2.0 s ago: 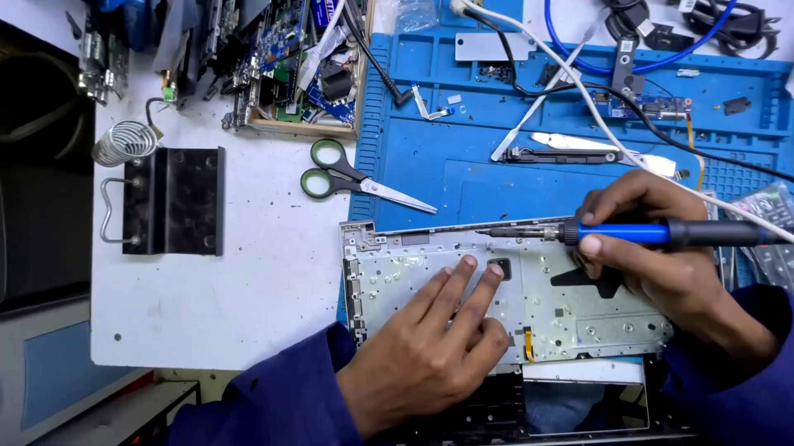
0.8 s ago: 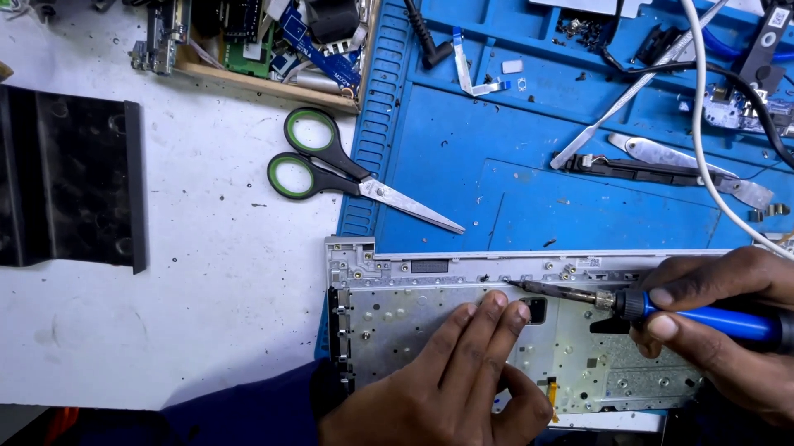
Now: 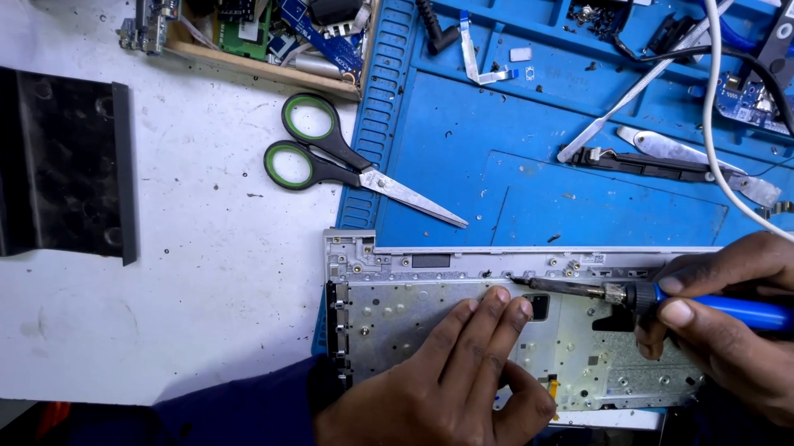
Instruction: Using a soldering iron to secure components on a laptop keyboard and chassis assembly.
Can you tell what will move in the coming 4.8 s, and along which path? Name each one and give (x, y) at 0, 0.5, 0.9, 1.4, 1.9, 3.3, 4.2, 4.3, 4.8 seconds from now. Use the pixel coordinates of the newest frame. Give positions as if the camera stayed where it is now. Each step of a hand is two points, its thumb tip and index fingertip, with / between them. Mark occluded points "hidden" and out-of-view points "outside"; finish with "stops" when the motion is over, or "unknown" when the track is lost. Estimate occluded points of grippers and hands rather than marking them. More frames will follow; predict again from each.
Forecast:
blue soldering iron: (692, 306) (687, 304) (688, 305) (690, 304) (685, 306) outside (726, 305) (728, 306) (719, 308)
left hand: (554, 394)/(503, 383) (551, 391)/(503, 382) (554, 399)/(502, 383) (556, 397)/(503, 381) (548, 389)/(500, 382) (610, 424)/(560, 407) (604, 412)/(543, 387) stops
right hand: (671, 299)/(672, 278) (661, 297)/(662, 277) (663, 298)/(663, 274) (668, 296)/(665, 276) (660, 303)/(656, 277) (734, 300)/(754, 283) (684, 299)/(692, 288) (693, 310)/(699, 289) (674, 299)/(686, 292)

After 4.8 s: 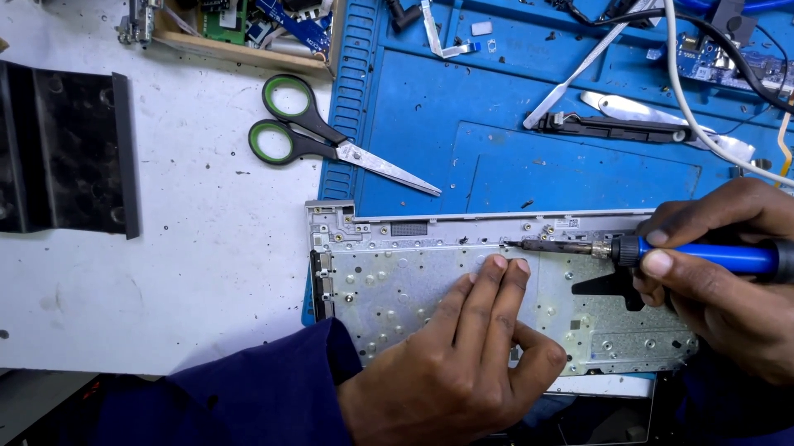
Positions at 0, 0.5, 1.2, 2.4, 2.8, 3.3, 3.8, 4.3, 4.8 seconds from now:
blue soldering iron: (685, 256) (699, 255) (635, 242) (619, 258) (620, 255) (634, 236) (672, 231) (623, 243) (605, 255)
left hand: (571, 362)/(515, 339) (543, 363)/(503, 362) (475, 328)/(436, 333) (480, 328)/(437, 330) (475, 325)/(437, 330) (477, 319)/(427, 323) (470, 299)/(437, 316) (446, 340)/(423, 348) (421, 343)/(379, 338)
right hand: (643, 252)/(655, 244) (668, 259)/(678, 232) (595, 241)/(607, 227) (599, 260)/(593, 241) (602, 253)/(596, 235) (619, 240)/(616, 226) (654, 230)/(651, 215) (595, 246)/(605, 229) (572, 259)/(575, 243)

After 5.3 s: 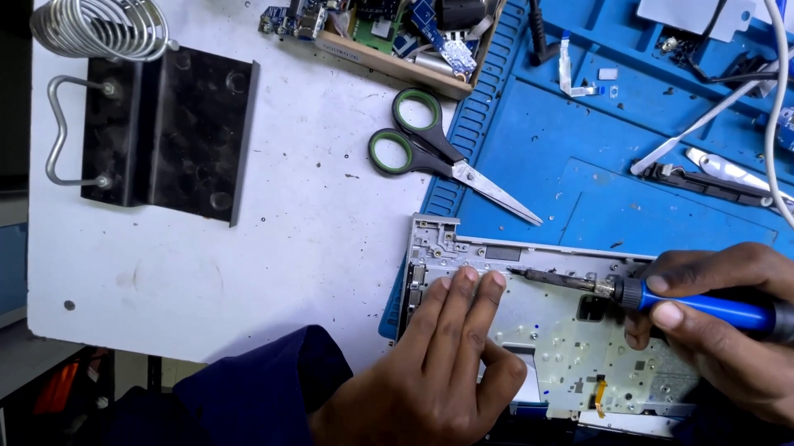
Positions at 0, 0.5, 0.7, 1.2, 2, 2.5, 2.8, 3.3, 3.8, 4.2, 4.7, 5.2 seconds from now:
blue soldering iron: (685, 305) (684, 306) (684, 306) (686, 299) (741, 309) (765, 313) (752, 335) (710, 317) (685, 322) (676, 323) (675, 320) (676, 316)
silver laptop keyboard and chassis assembly: (592, 369) (592, 369) (592, 369) (592, 369) (592, 369) (592, 369) (593, 370) (612, 379) stops
left hand: (542, 361)/(477, 356) (540, 361)/(478, 353) (540, 356)/(477, 352) (537, 359)/(477, 355) (524, 328)/(499, 346) (474, 369)/(437, 367) (455, 384)/(433, 386) (508, 401)/(475, 398) (515, 369)/(479, 375) (520, 362)/(480, 371) stops
right hand: (660, 305)/(654, 289) (657, 306)/(654, 288) (656, 306)/(653, 287) (656, 296)/(657, 281) (718, 306)/(710, 287) (736, 308)/(737, 299) (710, 329)/(724, 318) (675, 311)/(682, 300) (657, 321)/(651, 307) (651, 330)/(642, 306) (655, 319)/(649, 299) (656, 311)/(651, 291)

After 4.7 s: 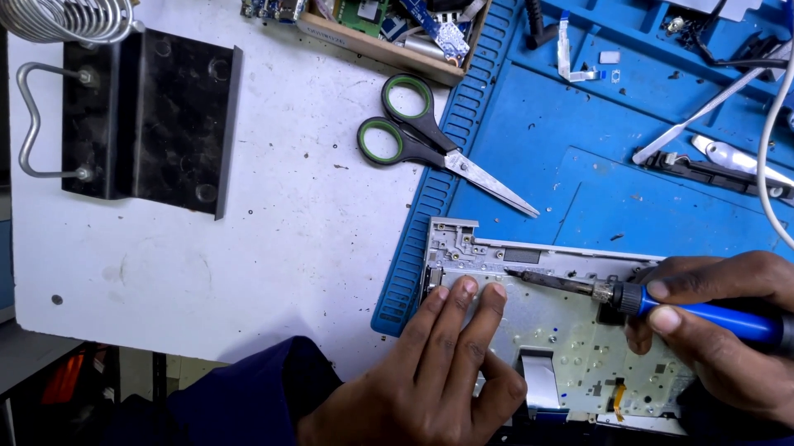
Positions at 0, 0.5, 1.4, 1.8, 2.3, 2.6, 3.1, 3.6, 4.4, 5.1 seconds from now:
blue soldering iron: (685, 312) (686, 309) (758, 308) outside (716, 315) (666, 308) (657, 306) (658, 303) (660, 308) (655, 316)
left hand: (522, 356)/(482, 365) (523, 355)/(481, 363) (540, 359)/(496, 359) (569, 351)/(525, 357) (501, 384)/(463, 377) (497, 373)/(455, 376) (498, 363)/(456, 367) (500, 365)/(457, 367) stops
right hand: (664, 311)/(658, 291) (665, 303)/(660, 283) (717, 295)/(730, 293) (744, 304)/(754, 300) (671, 312)/(675, 299) (635, 313)/(632, 290) (649, 304)/(631, 271) (653, 299)/(635, 270) (643, 308)/(630, 277) (631, 325)/(612, 294)

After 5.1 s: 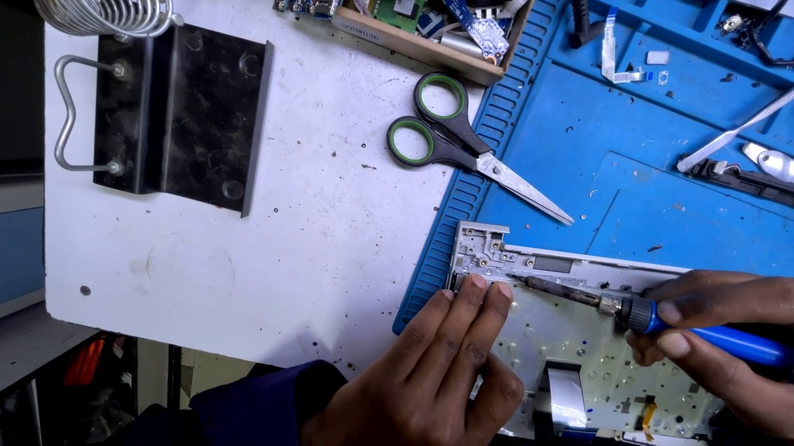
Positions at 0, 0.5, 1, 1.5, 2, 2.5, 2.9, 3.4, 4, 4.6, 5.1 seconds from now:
blue soldering iron: (692, 331) (701, 327) (704, 323) (700, 317) (701, 320) (696, 321) (715, 314) (779, 322) (699, 340) (657, 344) (654, 347)
left hand: (534, 376)/(487, 373) (532, 374)/(487, 374) (529, 376)/(488, 373) (528, 371)/(486, 372) (529, 375)/(485, 374) (528, 374)/(483, 373) (518, 366)/(481, 370) (533, 355)/(510, 368) (481, 391)/(471, 371) (499, 368)/(456, 365) (495, 368)/(462, 365)
right hand: (665, 339)/(645, 305) (683, 330)/(665, 303) (700, 319)/(681, 288) (696, 311)/(678, 288) (699, 315)/(673, 287) (695, 318)/(671, 287) (724, 321)/(696, 291) (763, 301)/(741, 299) (654, 354)/(653, 319) (633, 353)/(618, 319) (629, 357)/(614, 329)

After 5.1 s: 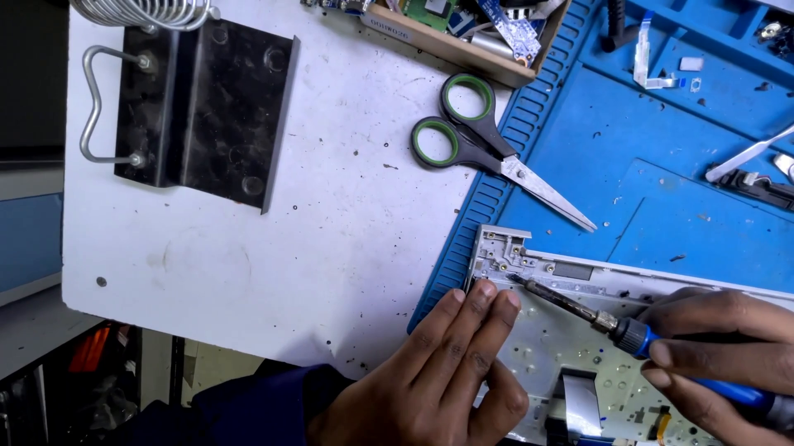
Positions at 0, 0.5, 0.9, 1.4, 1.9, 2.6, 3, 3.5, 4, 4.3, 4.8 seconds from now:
blue soldering iron: (682, 362) (684, 365) (685, 367) (683, 367) (680, 370) (675, 374) (671, 376) (735, 351) (726, 349) (724, 349) (713, 357)
left hand: (526, 379)/(491, 373) (532, 381)/(491, 379) (523, 379)/(491, 377) (526, 381)/(492, 376) (523, 381)/(490, 377) (520, 387)/(497, 372) (525, 381)/(494, 375) (529, 390)/(508, 363) (505, 278)/(520, 288) (493, 277)/(534, 279) (502, 298)/(514, 294)
right hand: (654, 370)/(641, 341) (654, 375)/(643, 355) (656, 375)/(644, 351) (651, 375)/(638, 354) (648, 381)/(636, 361) (643, 381)/(635, 367) (636, 387)/(630, 367) (714, 352)/(715, 329) (690, 352)/(680, 326) (691, 355)/(678, 327) (678, 364)/(672, 325)

